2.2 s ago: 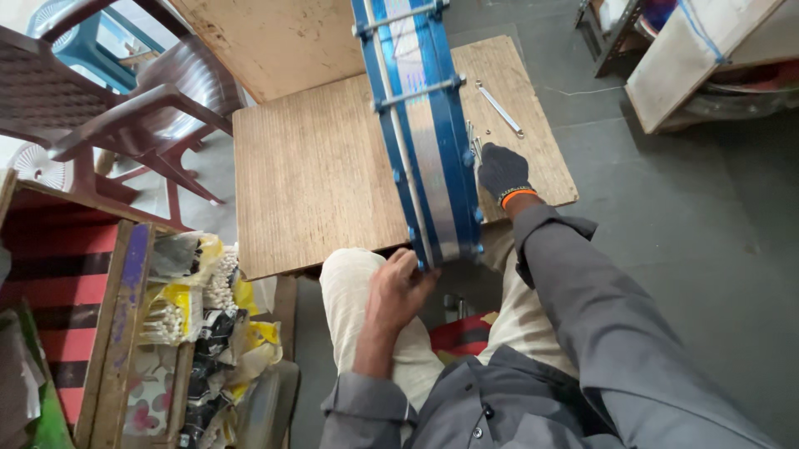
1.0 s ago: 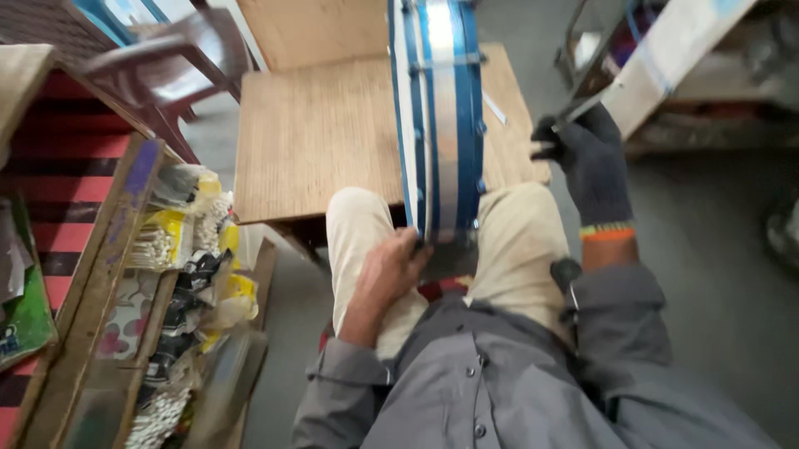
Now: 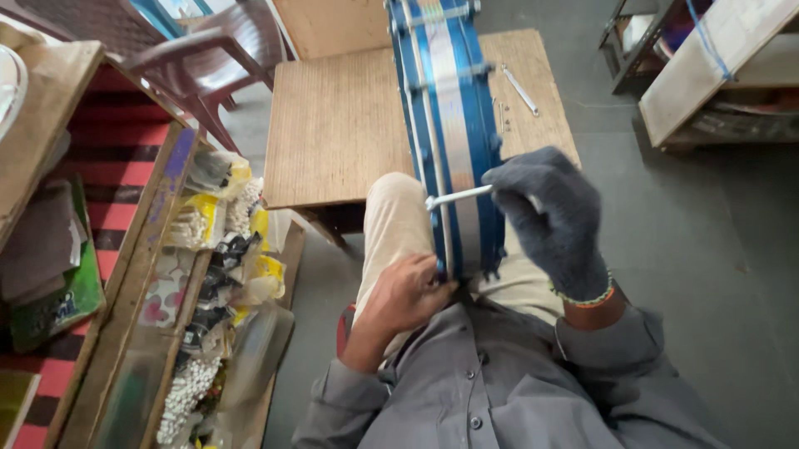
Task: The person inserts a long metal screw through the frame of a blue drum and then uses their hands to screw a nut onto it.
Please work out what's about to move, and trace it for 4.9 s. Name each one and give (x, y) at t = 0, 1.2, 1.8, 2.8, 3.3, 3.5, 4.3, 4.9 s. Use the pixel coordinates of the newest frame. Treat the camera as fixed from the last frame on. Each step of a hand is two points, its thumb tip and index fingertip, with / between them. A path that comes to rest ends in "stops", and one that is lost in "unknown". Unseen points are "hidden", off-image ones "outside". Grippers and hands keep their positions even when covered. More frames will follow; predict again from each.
blue drum with silver stripe: (449, 137) (453, 155) (455, 156) (454, 157) (456, 158) (454, 157) (446, 156) (425, 120)
long metal screw: (461, 195) (382, 179) (383, 177) (458, 161) (461, 167) (464, 165) (452, 162) (432, 148)
left hand: (452, 287)/(443, 276) (343, 190)/(340, 182) (345, 188)/(341, 181) (415, 174)/(413, 172) (417, 187)/(417, 161) (417, 183)/(421, 164) (443, 185)/(436, 200) (417, 165)/(387, 140)
right hand: (496, 182)/(503, 180) (500, 203)/(517, 157) (497, 205)/(508, 164) (477, 163)/(493, 133) (486, 184)/(480, 170) (484, 185)/(472, 168) (479, 180)/(465, 167) (533, 113)/(535, 109)

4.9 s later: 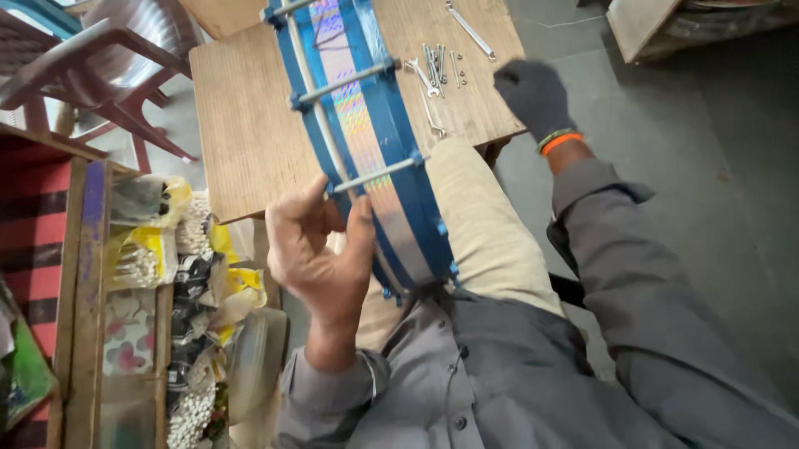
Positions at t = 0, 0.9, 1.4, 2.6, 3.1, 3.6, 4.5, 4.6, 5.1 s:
blue drum with silver stripe: (360, 143) (342, 125) (384, 155) (381, 153) (386, 155) (385, 159) (377, 147) (372, 134) (363, 109)
long metal screw: (375, 176) (372, 193) (391, 158) (389, 169) (393, 171) (391, 171) (378, 140) (368, 121) (351, 77)
small metal nut: hidden hidden hidden (436, 151) (441, 155) (435, 161) (426, 122) (416, 101) (398, 60)
left hand: (361, 199)/(317, 179) (361, 213)/(310, 191) (380, 188)/(339, 167) (379, 198)/(336, 169) (381, 197)/(338, 172) (381, 198)/(337, 171) (366, 176)/(339, 170) (356, 154)/(333, 153) (339, 114)/(316, 110)
right hand: (494, 78)/(496, 72) (465, 87)/(470, 83) (484, 144)/(489, 129) (438, 155)/(443, 145) (443, 159)/(448, 145) (431, 157)/(448, 152) (426, 124)/(439, 113) (419, 102)/(430, 87) (403, 60)/(407, 50)

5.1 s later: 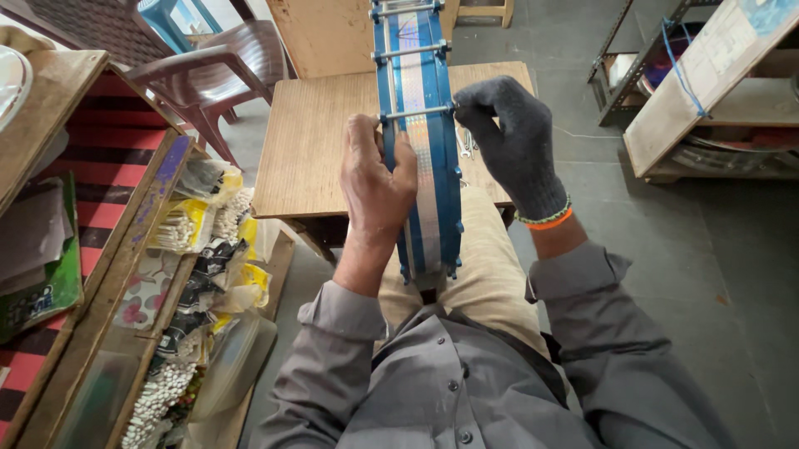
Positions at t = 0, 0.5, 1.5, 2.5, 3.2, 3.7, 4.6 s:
long metal screw: (417, 112) (417, 116) (418, 116) (417, 116) (419, 116) (409, 95) (419, 91)
small metal nut: (456, 107) (456, 111) (457, 110) (461, 108) (458, 109) (466, 95) (477, 76)
left hand: (400, 137)/(385, 130) (398, 140)/(382, 131) (401, 140)/(385, 131) (402, 141)/(384, 133) (401, 140)/(382, 133) (396, 121)/(373, 104) (406, 119)/(380, 96)
right hand: (459, 109)/(464, 102) (457, 109)/(467, 107) (457, 111)/(461, 102) (462, 108)/(469, 100) (491, 114)/(472, 108) (454, 97)/(469, 96) (466, 90)/(469, 98)

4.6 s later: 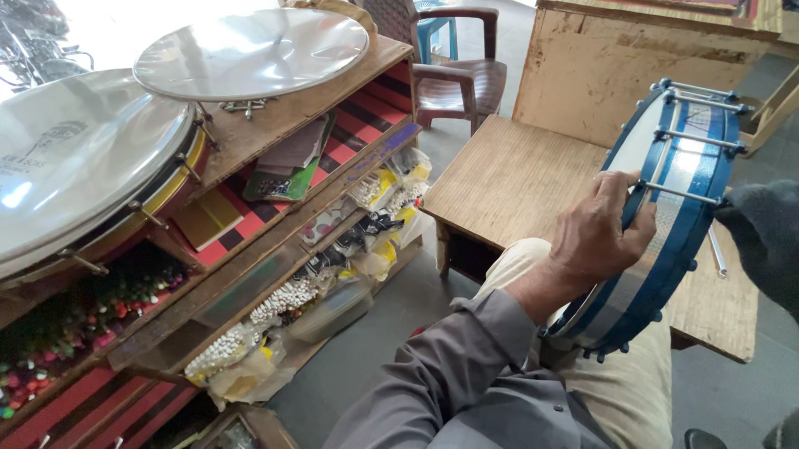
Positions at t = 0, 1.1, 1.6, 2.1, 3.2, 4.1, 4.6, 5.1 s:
blue drum with silver stripe: (655, 218) (659, 220) (643, 252) (667, 198) (665, 209) (672, 254) (657, 256) (655, 256)
long metal screw: (683, 193) (688, 196) (667, 209) (677, 184) (700, 167) (722, 187) (706, 183) (703, 181)
small metal nut: (727, 203) (734, 207) (711, 224) (721, 201) (747, 178) (768, 199) (751, 196) (748, 193)
long metal screw: hidden hidden hidden hidden outside (581, 221) (590, 222) (618, 226)
left hand: (651, 210)/(635, 179) (649, 210)/(637, 177) (633, 222)/(629, 194) (644, 208)/(633, 176) (665, 213)/(640, 154) (541, 217)/(547, 207) (549, 214)/(555, 205) (576, 218)/(583, 212)
right hand: (707, 210)/(702, 218) (750, 210)/(740, 237) (698, 289)/(696, 292) (644, 286)/(651, 290) outside (678, 318)/(744, 298) (665, 323)/(712, 290) (663, 322)/(710, 290)

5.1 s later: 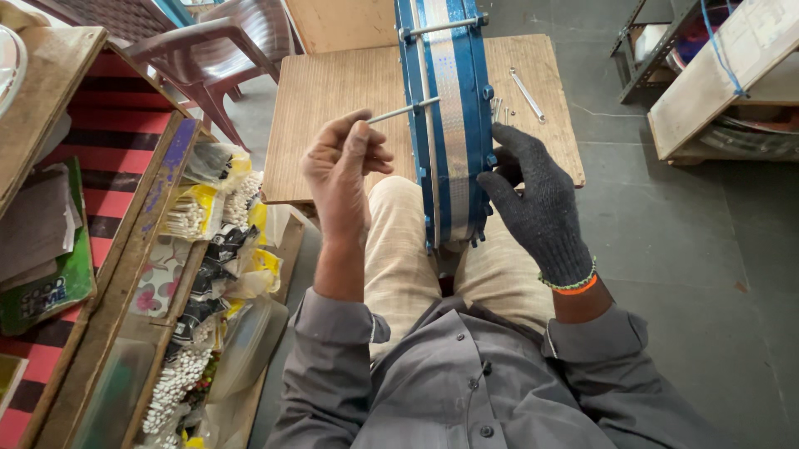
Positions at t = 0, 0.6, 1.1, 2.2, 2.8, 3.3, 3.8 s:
blue drum with silver stripe: (447, 122) (440, 124) (440, 126) (436, 130) (437, 132) stops
long metal screw: (401, 111) (410, 102) (406, 76) hidden (426, 98) stops
left hand: (360, 124)/(366, 113) (372, 109)/(377, 102) (437, 112)/(422, 142) (436, 133)/(423, 162) (437, 135)/(419, 164) stops
right hand: (481, 178)/(498, 129) (430, 108)/(434, 96) (433, 81)/(446, 68) unknown

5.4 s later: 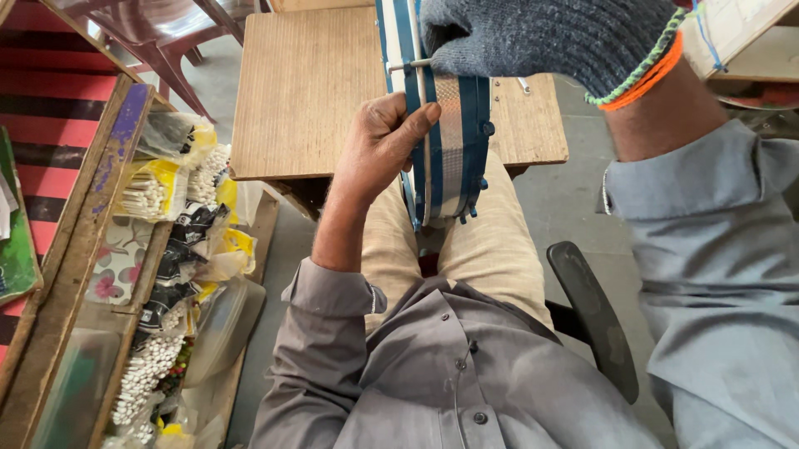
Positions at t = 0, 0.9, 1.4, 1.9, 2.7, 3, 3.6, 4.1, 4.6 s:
blue drum with silver stripe: (434, 106) (436, 105) (440, 112) (442, 107) (468, 12) (463, 85) (436, 84) (444, 83) (441, 95)
long metal screw: (424, 62) (428, 61) (436, 54) (435, 32) outside (463, 12) (435, 51) (445, 58) (442, 63)
small metal nut: hidden hidden hidden hidden hidden hidden (521, 46) (490, 55) (489, 60)
left hand: (436, 107)/(411, 140) (436, 106)/(414, 137) (425, 101)/(384, 66) (417, 84)/(383, 37) (452, 59)/(418, 10) (487, 74)/(454, 30) (413, 94)/(381, 47) (418, 105)/(387, 52) (420, 108)/(386, 59)

